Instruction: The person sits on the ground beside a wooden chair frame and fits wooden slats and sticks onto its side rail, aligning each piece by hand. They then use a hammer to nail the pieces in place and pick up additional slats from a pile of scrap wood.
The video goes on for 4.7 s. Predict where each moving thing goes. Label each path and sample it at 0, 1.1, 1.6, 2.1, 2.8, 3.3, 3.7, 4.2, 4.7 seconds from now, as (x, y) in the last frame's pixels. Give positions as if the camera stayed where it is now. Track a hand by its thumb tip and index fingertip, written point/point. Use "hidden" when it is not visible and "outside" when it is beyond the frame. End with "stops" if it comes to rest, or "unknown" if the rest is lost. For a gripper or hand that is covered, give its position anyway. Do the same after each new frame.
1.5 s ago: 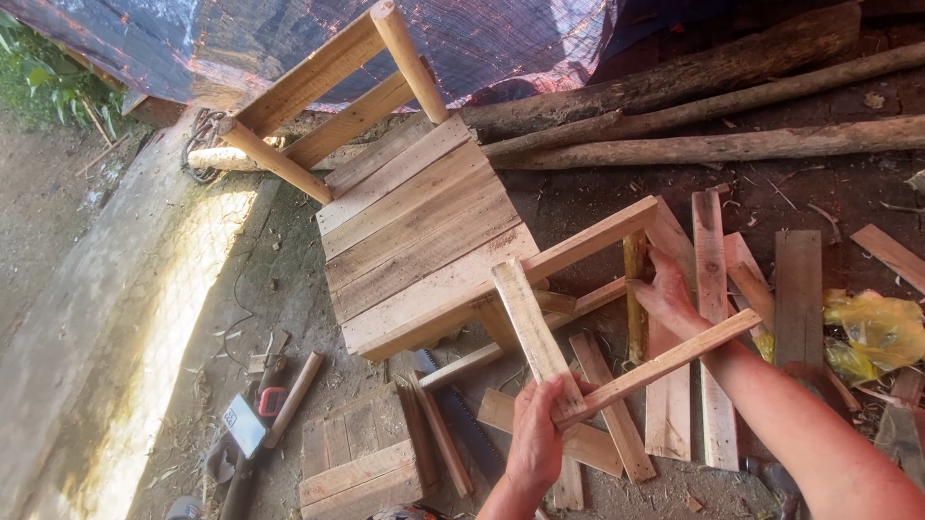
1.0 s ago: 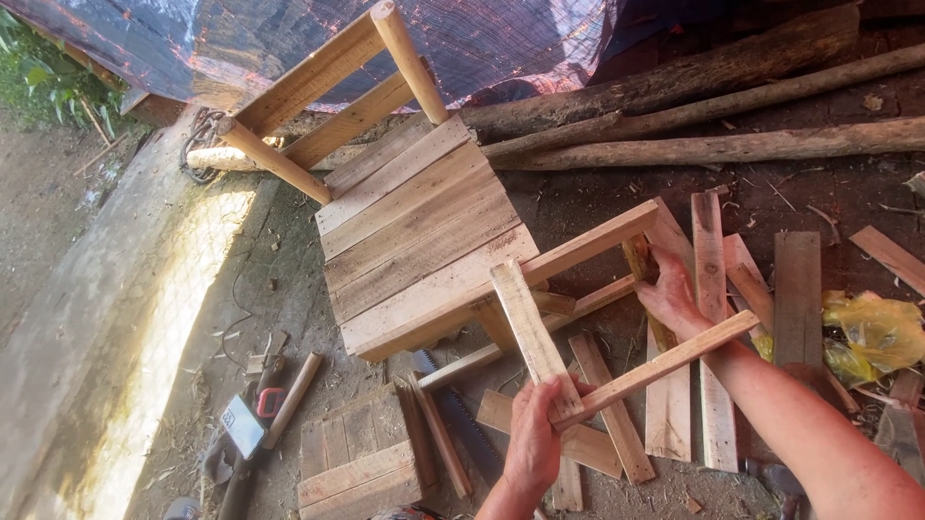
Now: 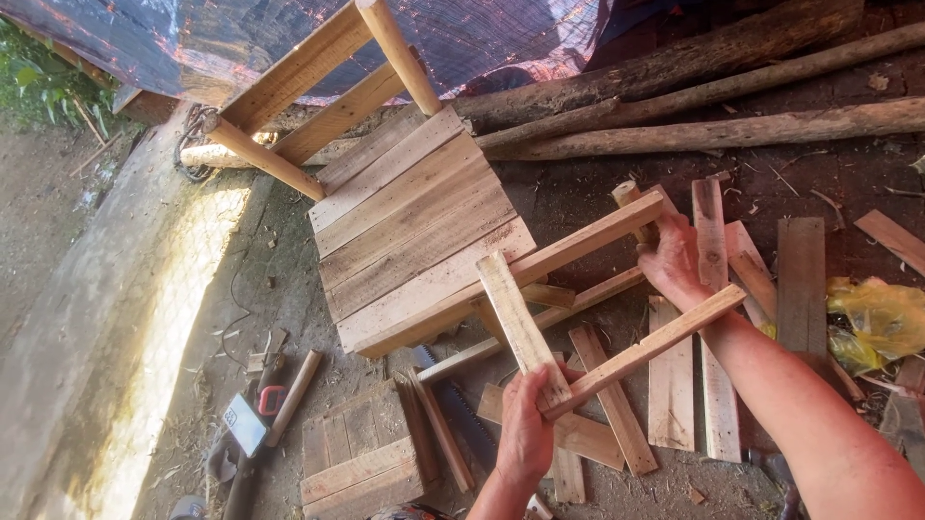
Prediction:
short round stick with bark: (652, 243) (670, 288) (699, 279) (714, 337) stops
wide pale plank: (671, 376) (671, 376) (671, 376) (685, 374) (650, 285) (650, 277) (651, 273) stops
right hand: (649, 246)/(642, 217) (674, 330)/(672, 317) (727, 312)/(716, 305) (656, 350)/(675, 313) (665, 286)/(662, 287) (662, 277)/(657, 273) (661, 274)/(655, 266) (661, 272)/(658, 266) (651, 294)/(657, 263)

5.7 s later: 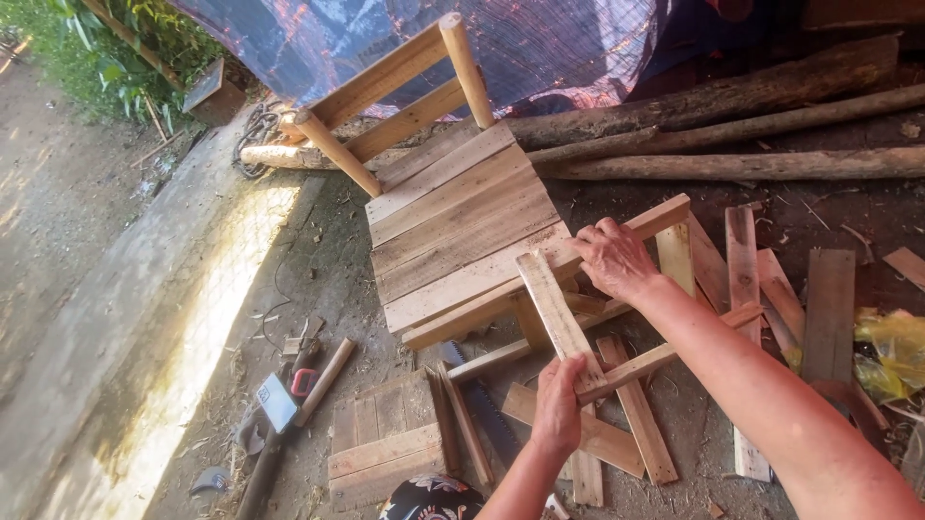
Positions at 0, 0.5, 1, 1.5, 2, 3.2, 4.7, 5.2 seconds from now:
left hand: (580, 357)/(589, 360) (586, 359)/(601, 353) (586, 354)/(601, 359) (595, 358)/(608, 357) (599, 361)/(611, 361) (595, 364)/(617, 363) stops
right hand: (587, 258)/(569, 241) (583, 248)/(573, 241) (567, 241)/(568, 241) (581, 247)/(576, 241) (582, 249)/(574, 241) (724, 426)/(723, 422) (704, 370)/(707, 371) (703, 365)/(709, 364)

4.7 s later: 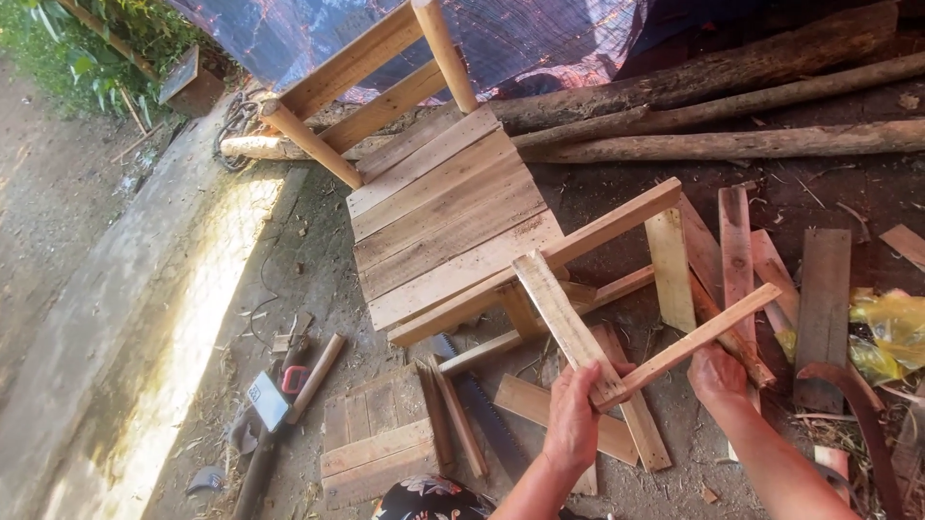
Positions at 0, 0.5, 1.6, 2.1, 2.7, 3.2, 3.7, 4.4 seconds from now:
narrow brown flat slat: (632, 400) (632, 400) (632, 400) (632, 400) (632, 398) (652, 389) (753, 420) (707, 372)
right hand: (703, 357)/(706, 359) (702, 353)/(708, 351) (698, 362)/(704, 352) (780, 401)/(783, 394) (628, 446)/(647, 405) (686, 433)/(681, 422) (733, 448)/(728, 438) (712, 405)/(720, 405)

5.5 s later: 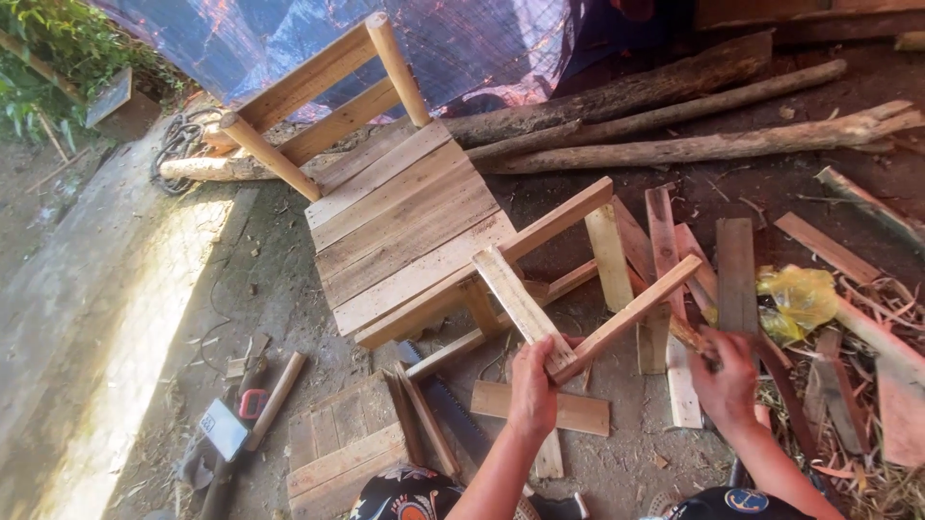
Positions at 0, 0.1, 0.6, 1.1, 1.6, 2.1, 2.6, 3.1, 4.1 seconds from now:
right hand: (687, 358)/(698, 328) (665, 350)/(678, 319) (652, 333)/(671, 343) (661, 345)/(672, 328) (642, 296)/(625, 281) (482, 247)/(472, 245) (473, 253)/(468, 254) (478, 251)/(473, 251) (482, 249)/(477, 250)

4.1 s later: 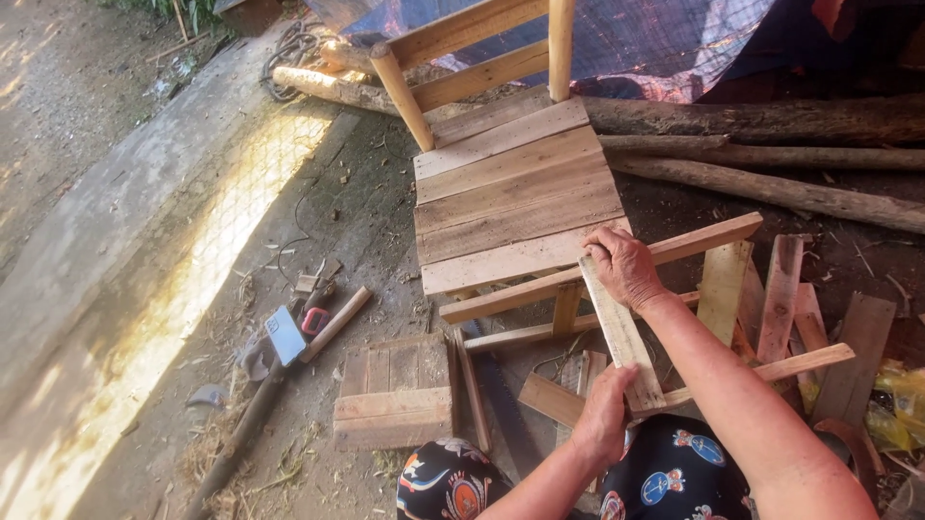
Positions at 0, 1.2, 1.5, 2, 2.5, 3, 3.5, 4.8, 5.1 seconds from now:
short square wooden batten: (473, 391) (473, 391) (473, 391) (473, 391) (473, 391) (471, 381) (472, 386) (697, 468) (691, 419)
left hand: (628, 369)/(645, 368) (628, 357)/(648, 371) (631, 353)/(641, 374) (641, 354)/(645, 388) (642, 351)/(647, 381) (648, 352)/(652, 392) (632, 353)/(649, 369) (640, 356)/(659, 374) (647, 351)/(655, 373)
right hand: (594, 247)/(588, 246) (556, 245)/(549, 242) (549, 260)/(543, 250) (584, 506)/(584, 501) (524, 438)/(526, 414) (473, 423)/(482, 418) (491, 429)/(494, 424) (675, 471)/(685, 467) (668, 441)/(671, 420)

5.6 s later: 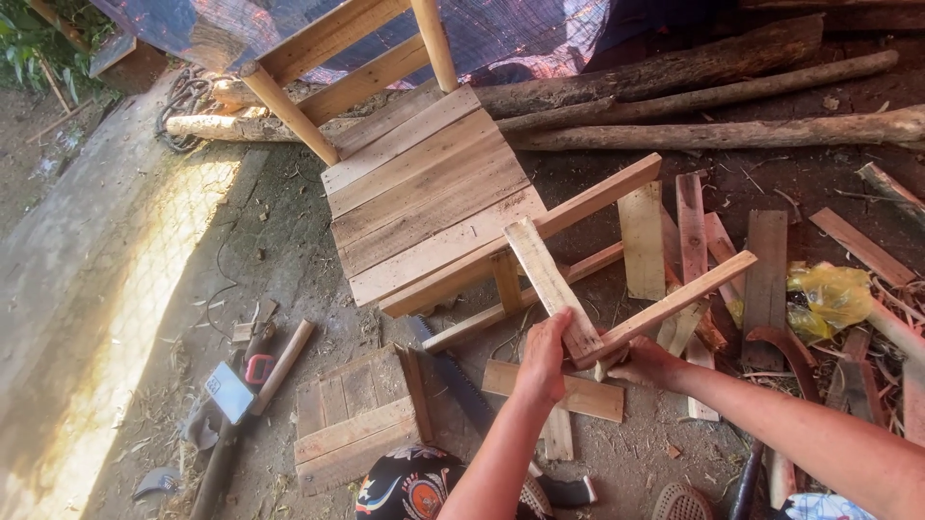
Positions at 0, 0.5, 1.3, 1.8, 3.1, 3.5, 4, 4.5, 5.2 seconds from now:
right hand: (609, 380)/(604, 372) (584, 376)/(584, 359) (594, 368)/(599, 363) (601, 368)/(611, 373) (598, 370)/(592, 351) (603, 367)/(603, 352) (605, 364)/(596, 343) (595, 368)/(598, 343) (660, 382)/(648, 365)

